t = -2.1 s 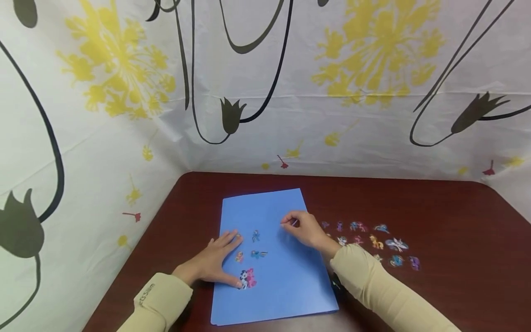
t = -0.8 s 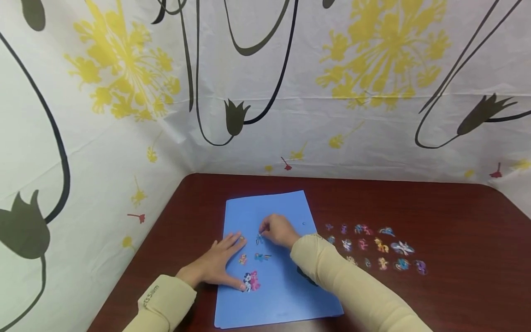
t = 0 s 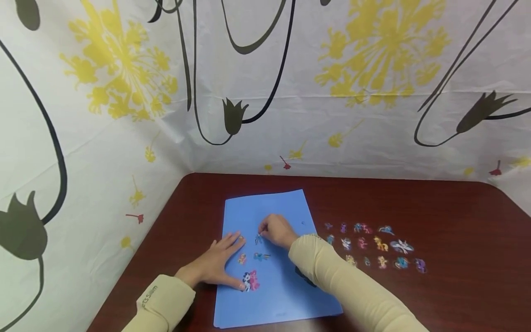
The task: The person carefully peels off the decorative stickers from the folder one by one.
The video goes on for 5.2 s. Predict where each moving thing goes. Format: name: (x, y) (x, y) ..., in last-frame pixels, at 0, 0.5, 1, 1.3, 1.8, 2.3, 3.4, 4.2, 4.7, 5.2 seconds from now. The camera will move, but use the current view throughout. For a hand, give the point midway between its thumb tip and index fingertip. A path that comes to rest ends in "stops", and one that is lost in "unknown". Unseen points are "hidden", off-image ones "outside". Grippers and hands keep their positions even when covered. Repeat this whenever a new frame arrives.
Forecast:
small blue pony sticker: (259, 240) (259, 240) (259, 240) (259, 240) (259, 240) (259, 240) (258, 240) (259, 240) (259, 237) (275, 243)
right hand: (266, 234) (266, 233) (266, 233) (265, 233) (266, 233) (265, 233) (262, 235) (265, 233) (269, 233) (285, 239)

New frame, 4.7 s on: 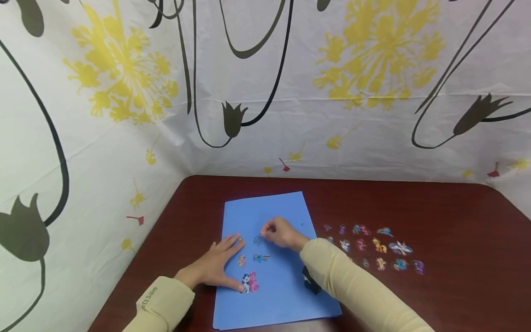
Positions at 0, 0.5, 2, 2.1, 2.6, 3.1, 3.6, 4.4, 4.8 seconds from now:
small blue pony sticker: (258, 239) (273, 244) (409, 244) (412, 245) (425, 247) stops
right hand: (268, 235) (284, 240) (421, 240) (424, 240) (433, 243) (432, 244) (435, 245) (412, 234) (354, 231)

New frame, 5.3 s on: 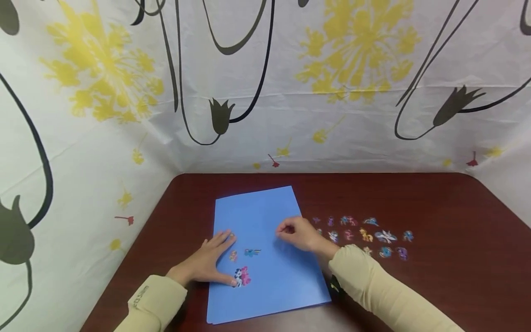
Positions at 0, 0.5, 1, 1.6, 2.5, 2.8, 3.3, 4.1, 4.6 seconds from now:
right hand: (282, 235) (266, 247) (263, 251) stops

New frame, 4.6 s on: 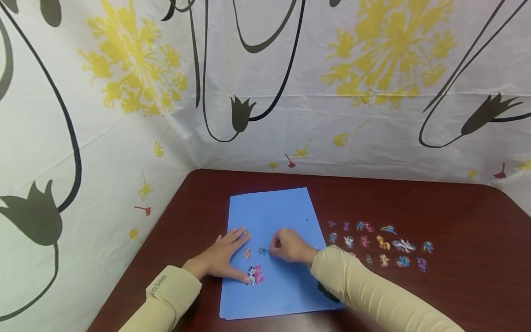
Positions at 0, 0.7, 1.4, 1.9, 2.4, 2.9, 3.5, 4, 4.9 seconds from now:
blue pony sticker with long rainbow tail: (265, 252) (277, 249) (349, 252) (411, 254) (434, 257) (442, 261) (441, 264) stops
right hand: (277, 251) (290, 252) (361, 249) (423, 249) (449, 254) (456, 257) (457, 262) (462, 262) (335, 235)

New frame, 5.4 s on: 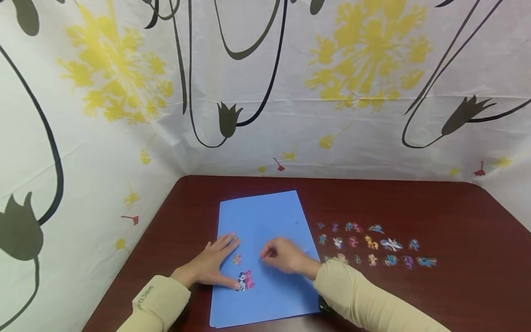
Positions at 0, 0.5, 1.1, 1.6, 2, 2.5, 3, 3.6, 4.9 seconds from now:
right hand: (267, 259) (254, 269) (254, 271) (253, 273) (254, 273) (254, 273) (253, 275) (249, 274) (254, 274)

